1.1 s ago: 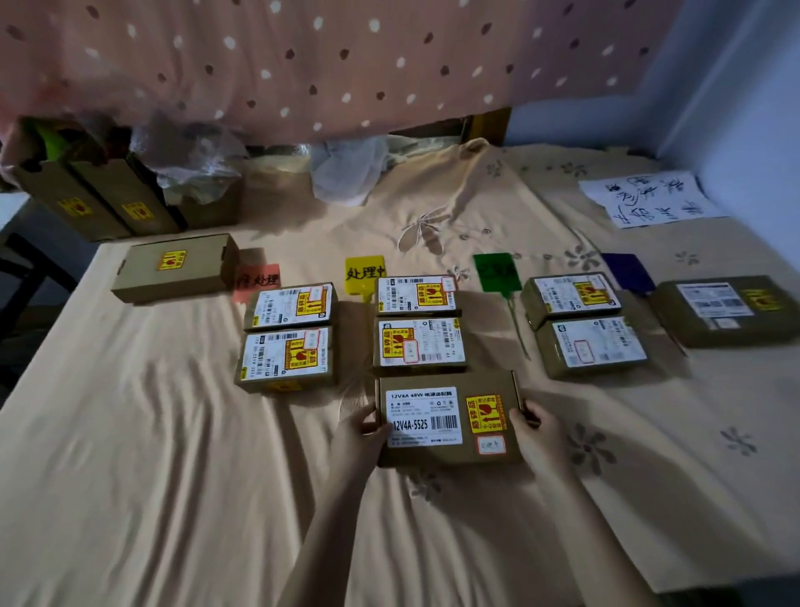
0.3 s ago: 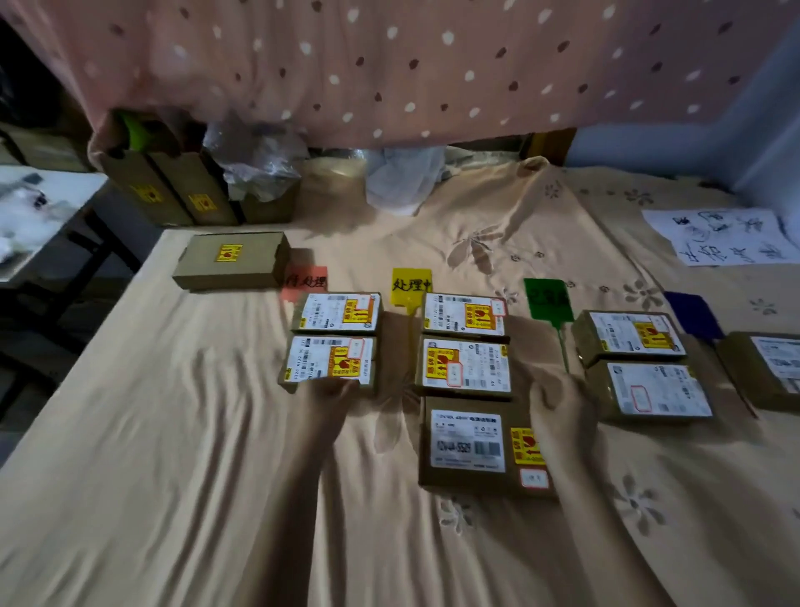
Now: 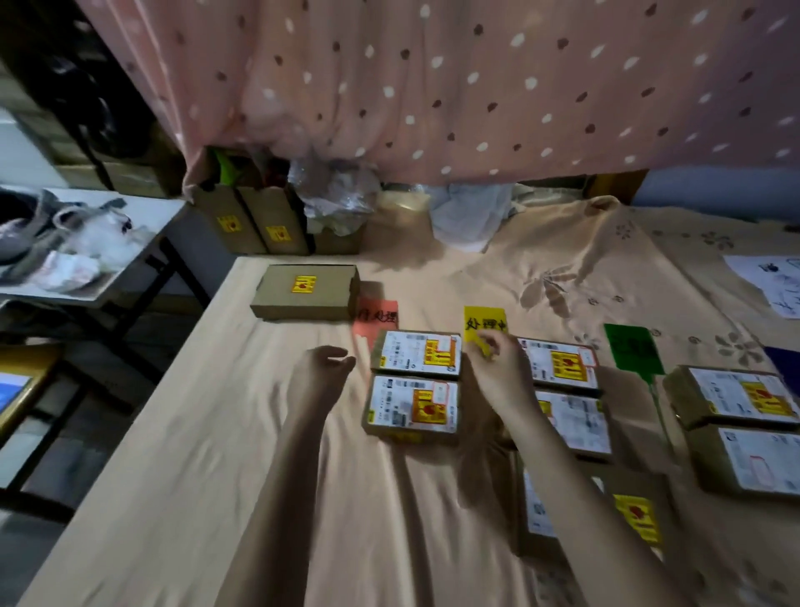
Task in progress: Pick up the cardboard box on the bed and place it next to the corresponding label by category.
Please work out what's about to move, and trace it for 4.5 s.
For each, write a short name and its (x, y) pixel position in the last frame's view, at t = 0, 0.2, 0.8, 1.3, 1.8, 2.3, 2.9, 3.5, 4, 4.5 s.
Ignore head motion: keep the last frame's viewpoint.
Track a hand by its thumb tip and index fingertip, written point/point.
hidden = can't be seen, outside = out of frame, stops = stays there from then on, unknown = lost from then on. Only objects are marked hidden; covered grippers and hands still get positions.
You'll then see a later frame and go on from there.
flat brown cardboard box with yellow fragile stickers and white label: (306, 290) (306, 290) (304, 287) (304, 288) (276, 266) (236, 283) (296, 350) (434, 394) (691, 533) outside
left hand: (350, 355)/(346, 354) (319, 328)/(313, 322) (289, 285)/(278, 268) (298, 290)/(289, 276) (272, 233)/(270, 249) (236, 270)/(227, 284) (205, 357)/(228, 337) (335, 383)/(341, 352) (597, 516)/(569, 449) outside
right hand: (458, 338)/(464, 331) (364, 310)/(370, 308) (343, 287)/(356, 285) (338, 292)/(337, 296) (265, 267)/(290, 245) (209, 304)/(239, 256) (370, 344)/(359, 337) (528, 416)/(527, 390) outside outside

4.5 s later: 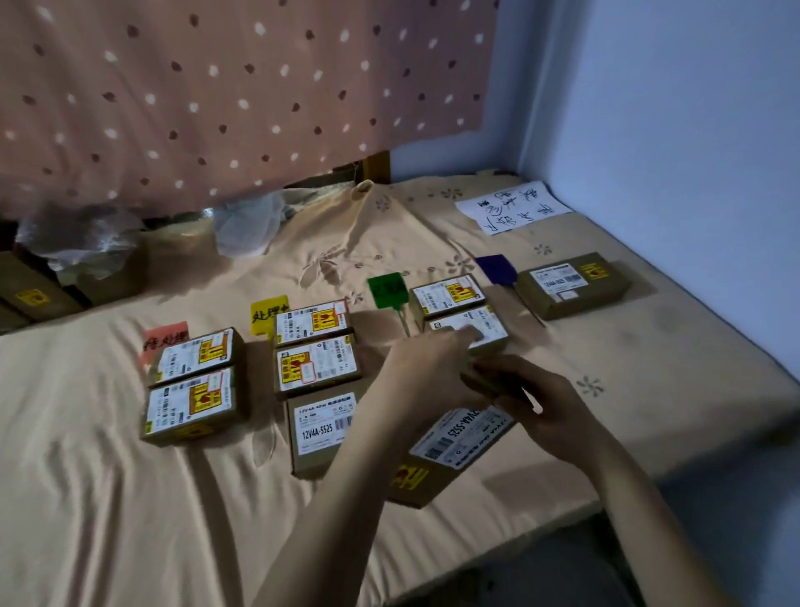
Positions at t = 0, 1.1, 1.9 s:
flat brown cardboard box with yellow fragile stickers and white label: (448, 438) (632, 362) (620, 323)
left hand: (496, 384)/(485, 322) (567, 330)/(560, 332) (582, 334)/(575, 335)
right hand: (497, 399)/(473, 363) (711, 356)/(698, 359) (659, 312)/(654, 299)

